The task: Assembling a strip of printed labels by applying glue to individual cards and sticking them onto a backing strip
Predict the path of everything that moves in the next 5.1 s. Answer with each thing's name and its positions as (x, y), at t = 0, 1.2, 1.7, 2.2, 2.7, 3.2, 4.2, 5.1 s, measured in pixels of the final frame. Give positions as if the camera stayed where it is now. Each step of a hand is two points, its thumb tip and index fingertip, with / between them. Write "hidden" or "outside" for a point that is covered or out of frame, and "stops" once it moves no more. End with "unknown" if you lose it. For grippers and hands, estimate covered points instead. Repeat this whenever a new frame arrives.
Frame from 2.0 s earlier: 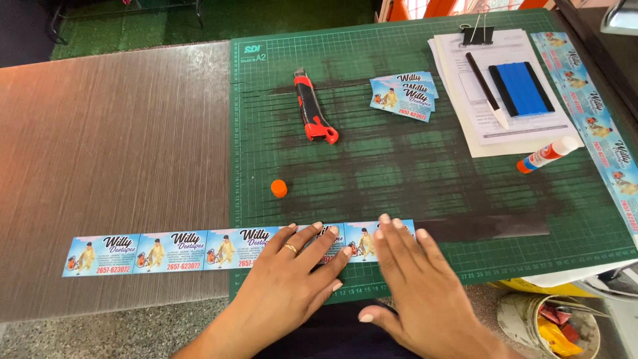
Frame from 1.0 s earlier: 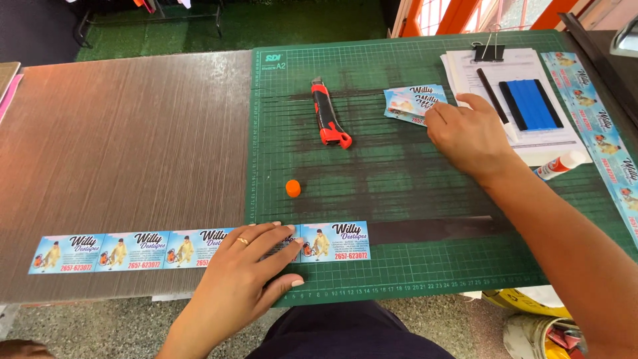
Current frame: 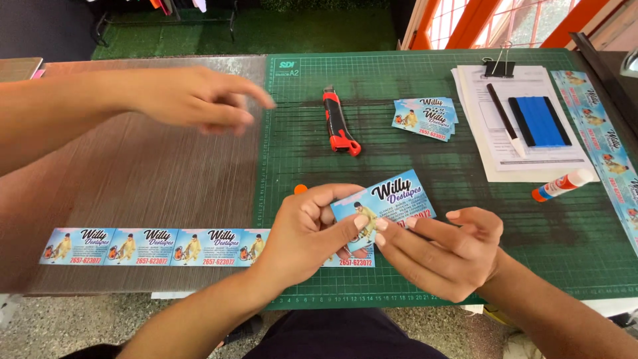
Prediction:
glue stick: (561, 185) (561, 185) (561, 185) (561, 185) (561, 185) (561, 185) (417, 229) (417, 232)
blue printed card: (384, 207) (418, 248) (471, 206) (414, 235) (585, 248) (563, 243) stops
left hand: (365, 220)/(367, 196) (351, 258)/(363, 251) (360, 265)/(368, 255) (354, 265)/(368, 257) (370, 268)/(371, 263) (374, 279)/(372, 268) (361, 275)/(371, 264) (360, 275)/(368, 265)
right hand: (406, 244)/(385, 240) (431, 269)/(421, 263) (478, 245)/(477, 230) (434, 263)/(426, 257) (590, 278)/(608, 249) (568, 205)/(609, 170) (417, 242)/(409, 204) (426, 241)/(405, 218)

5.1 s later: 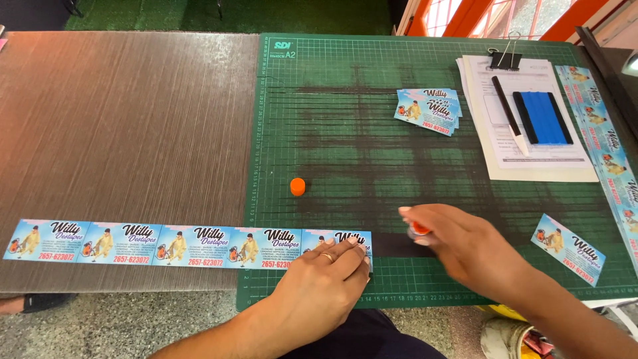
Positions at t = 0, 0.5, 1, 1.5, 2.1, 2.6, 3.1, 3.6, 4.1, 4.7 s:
glue stick: (420, 231) (403, 236) (435, 237) (460, 232) outside (527, 194) stops
blue printed card: (568, 249) (568, 249) (568, 249) (568, 249) (568, 249) (568, 249) (540, 284) (417, 336) (415, 252) (405, 255)
left hand: (356, 274)/(365, 263) (358, 274)/(364, 265) (356, 273)/(365, 266) (357, 271)/(365, 265) (361, 273)/(366, 266) (367, 277)/(368, 269) (365, 277)/(366, 271) (383, 323)/(380, 327) (349, 263)/(361, 249) (349, 267)/(362, 257)
right hand: (426, 239)/(406, 215) (411, 243)/(391, 219) (445, 244)/(425, 216) (467, 238)/(449, 204) (626, 224)/outside (527, 216)/(583, 174) (539, 326)/(538, 276) outside/(415, 335) (419, 271)/(409, 265) (413, 274)/(406, 273)

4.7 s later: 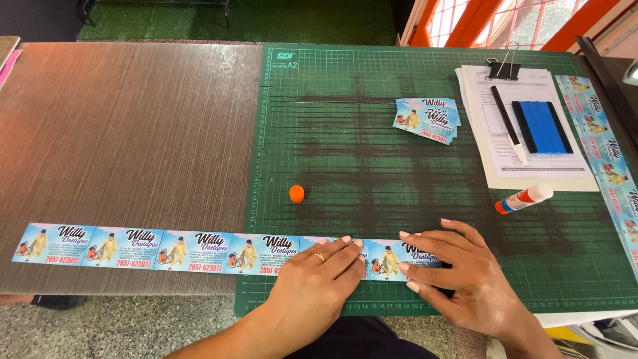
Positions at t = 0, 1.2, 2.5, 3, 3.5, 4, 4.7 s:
blue printed card: (424, 122) (424, 122) (424, 122) (425, 117) (357, 320) outside (484, 284)
left hand: (347, 271)/(361, 261) (353, 275)/(366, 261) (350, 283)/(366, 263) (347, 276)/(365, 261) (351, 315)/(320, 253) outside (417, 353)/(432, 298)
right hand: (411, 279)/(404, 277) (410, 278)/(402, 277) (364, 343)/(395, 254) (421, 146)/(414, 132) (419, 297)/(404, 305) outside (497, 309)/(492, 297)

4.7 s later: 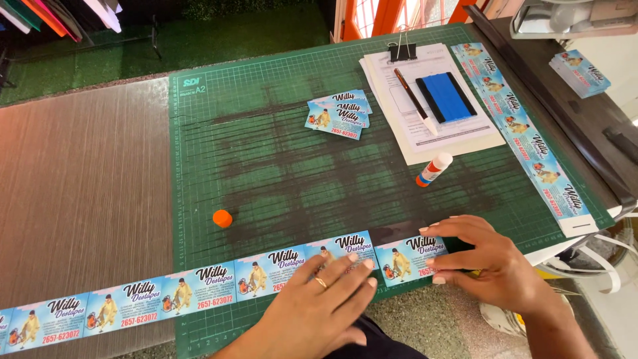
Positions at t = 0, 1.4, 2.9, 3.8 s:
glue stick: (434, 170) (434, 170) (434, 170) (355, 230)
orange glue cap: (222, 217) (222, 217) (222, 217) (318, 229)
blue printed card: (412, 258) (331, 109) (328, 115) (328, 115)
left hand: (371, 341)/(370, 284) (335, 339)/(330, 268) (211, 234)/(232, 200) (320, 231)/(328, 213)
right hand: (435, 277)/(427, 267) (365, 119)/(345, 94) (427, 187)/(442, 148) (370, 236)/(357, 219)

